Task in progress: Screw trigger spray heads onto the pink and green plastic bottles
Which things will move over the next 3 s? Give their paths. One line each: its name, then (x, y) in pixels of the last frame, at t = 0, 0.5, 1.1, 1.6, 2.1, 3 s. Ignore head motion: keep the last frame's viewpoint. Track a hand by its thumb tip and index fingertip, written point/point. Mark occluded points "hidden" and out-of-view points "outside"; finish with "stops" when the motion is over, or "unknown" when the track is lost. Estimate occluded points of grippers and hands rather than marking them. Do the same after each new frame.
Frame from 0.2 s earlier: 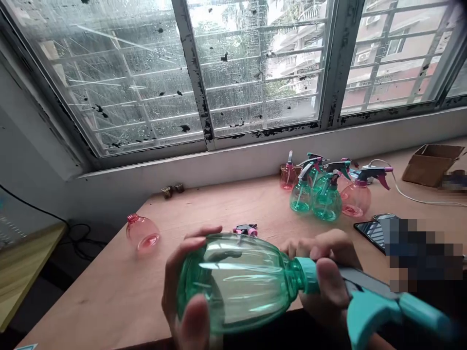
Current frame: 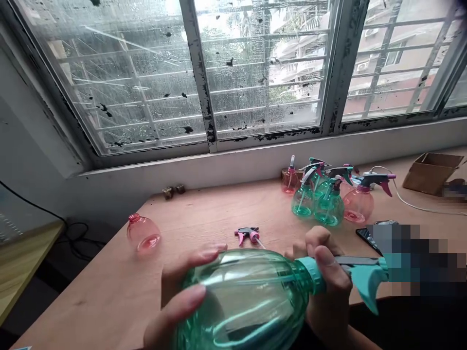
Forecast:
green spray bottle with teal trigger: (252, 297) (290, 261) (328, 221) (330, 219) (323, 220) (310, 213)
pink bottle without spray head: (144, 234) (144, 234) (144, 234) (144, 232) (158, 233) (200, 240)
left hand: outside/(205, 292) (286, 305)/(265, 233) (160, 228)/(150, 222) (152, 232)/(122, 223) (162, 233)/(144, 220) (204, 243)/(198, 222)
right hand: (319, 245)/(314, 265) (312, 236)/(323, 231) (323, 200)/(331, 201) (329, 199)/(338, 201) (319, 206)/(335, 207) (260, 269)/(250, 245)

